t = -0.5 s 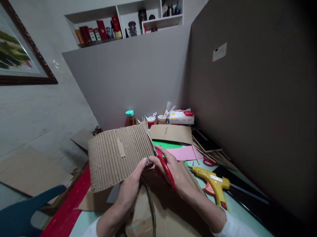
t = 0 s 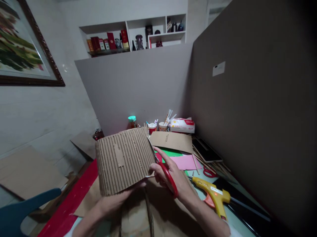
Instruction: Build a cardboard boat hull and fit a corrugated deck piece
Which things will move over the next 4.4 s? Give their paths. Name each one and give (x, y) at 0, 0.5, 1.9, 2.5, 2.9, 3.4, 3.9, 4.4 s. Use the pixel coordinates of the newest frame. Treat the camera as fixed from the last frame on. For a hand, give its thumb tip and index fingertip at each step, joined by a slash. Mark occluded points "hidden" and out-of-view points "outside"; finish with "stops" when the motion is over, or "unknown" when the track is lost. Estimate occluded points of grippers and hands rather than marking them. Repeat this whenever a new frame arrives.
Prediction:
corrugated cardboard sheet: (125, 160) (107, 198) (117, 236) outside (135, 229) (146, 222) (149, 211) (135, 181)
large red-handled scissors: (163, 169) (160, 180) (170, 222) (169, 212) (169, 196) (176, 185) (182, 179) (191, 170)
short corrugated cardboard offcut: hidden hidden hidden hidden hidden hidden (166, 156) (178, 148)
right hand: (151, 163)/(154, 148) (144, 182)/(144, 159) outside/(142, 177) (147, 224)/(150, 177) (148, 202)/(147, 176) (155, 189)/(155, 175) (162, 173)/(160, 169) (175, 166)/(178, 146)

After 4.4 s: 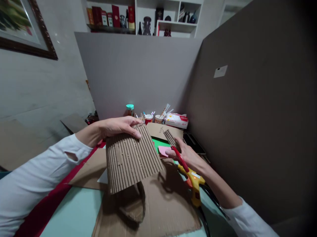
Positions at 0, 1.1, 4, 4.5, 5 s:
corrugated cardboard sheet: (131, 158) (118, 140) (178, 148) (178, 148) (144, 168)
large red-handled scissors: (178, 157) (179, 143) (196, 144) (208, 148) (201, 163)
cardboard boat hull: (132, 201) (132, 201) (131, 182) (134, 174) (134, 179)
short corrugated cardboard offcut: (170, 138) hidden (162, 141) stops
left hand: (142, 138)/(144, 135) (135, 126)/(139, 125) (128, 167)/(133, 163) (132, 148)/(136, 160) (128, 149)/(125, 137)
right hand: (166, 151)/(170, 136) (169, 142)/(166, 141) (186, 137)/(188, 133) (195, 138)/(195, 128) unknown

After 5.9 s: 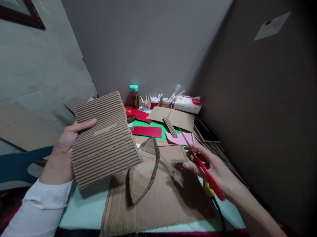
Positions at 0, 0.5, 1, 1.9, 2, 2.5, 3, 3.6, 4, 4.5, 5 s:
corrugated cardboard sheet: (104, 140) (121, 161) (144, 175) (153, 161) (151, 160) (121, 126) (108, 120) (107, 119) (113, 121) (124, 132) (137, 158)
large red-handled scissors: (201, 165) (190, 165) (179, 154) (189, 133) (186, 132) (173, 145) (165, 155) (163, 160) (162, 161) (181, 161) (208, 160)
left hand: (96, 121)/(94, 105) (122, 138)/(123, 125) (144, 150)/(147, 134) (149, 160)/(151, 146) (148, 158)/(150, 145) (119, 126)/(115, 120) (110, 122)/(100, 112) (107, 120)/(101, 113) (114, 122)/(108, 115) (116, 133)/(118, 122) (124, 160)/(134, 143)
right hand: (183, 162)/(186, 155) (177, 163)/(180, 162) (163, 149)/(166, 146) (175, 125)/(181, 125) (173, 124)/(179, 124) (159, 144)/(158, 142) (150, 157)/(147, 148) (145, 160)/(149, 152) (143, 161)/(147, 153) unknown

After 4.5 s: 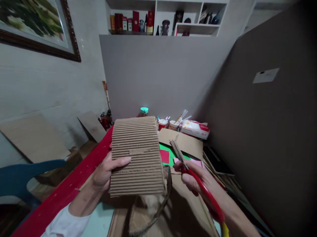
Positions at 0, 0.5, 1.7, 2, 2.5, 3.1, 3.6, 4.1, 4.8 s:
corrugated cardboard sheet: (136, 156) (148, 187) (150, 195) (150, 195) (149, 210) (150, 232) outside outside outside
large red-handled scissors: (196, 199) (226, 203) (239, 219) (233, 215) (233, 236) outside outside outside outside
left hand: (130, 158)/(131, 145) (135, 189)/(145, 169) (136, 197)/(143, 184) (131, 199)/(141, 181) (146, 181)/(151, 163) (145, 204)/(148, 177) (153, 227)/(157, 196) outside/(164, 208) outside/(175, 219)

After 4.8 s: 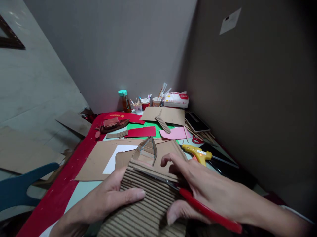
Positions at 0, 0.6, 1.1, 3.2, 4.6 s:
corrugated cardboard sheet: (146, 203) (150, 197) (157, 199) (107, 133) (137, 132)
large red-handled scissors: (186, 194) (183, 191) (185, 183) hidden (172, 131)
long narrow corrugated cardboard strip: hidden hidden (159, 164) (191, 140) (191, 140)
left hand: (147, 190)/(154, 172) (158, 193)/(163, 176) (162, 189)/(168, 173) (86, 123)/(89, 119) (134, 134)/(131, 125)
right hand: (165, 217)/(163, 176) (161, 222)/(157, 172) (159, 198)/(158, 171) unknown

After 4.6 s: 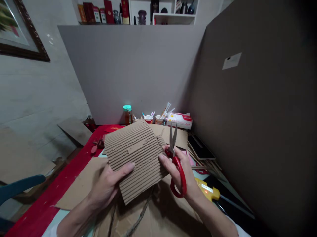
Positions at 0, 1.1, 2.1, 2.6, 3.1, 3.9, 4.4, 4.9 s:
corrugated cardboard sheet: (136, 158) (116, 143) (120, 145) (121, 145) (122, 146) (125, 148) (125, 150) (125, 155)
large red-handled scissors: (175, 161) (158, 182) (160, 184) (159, 184) (160, 184) (159, 183) (161, 183) (160, 185)
left hand: (132, 160)/(131, 147) (120, 148)/(114, 138) (120, 149)/(116, 137) (121, 149)/(117, 137) (120, 150)/(117, 139) (122, 151)/(119, 140) (125, 156)/(122, 142) (117, 149)/(116, 141)
right hand: (159, 154)/(161, 155) (144, 187)/(148, 172) (147, 185)/(147, 172) (145, 186)/(147, 176) (146, 183)/(150, 179) (143, 184)/(149, 185) (144, 182)/(153, 190) (139, 187)/(151, 191)

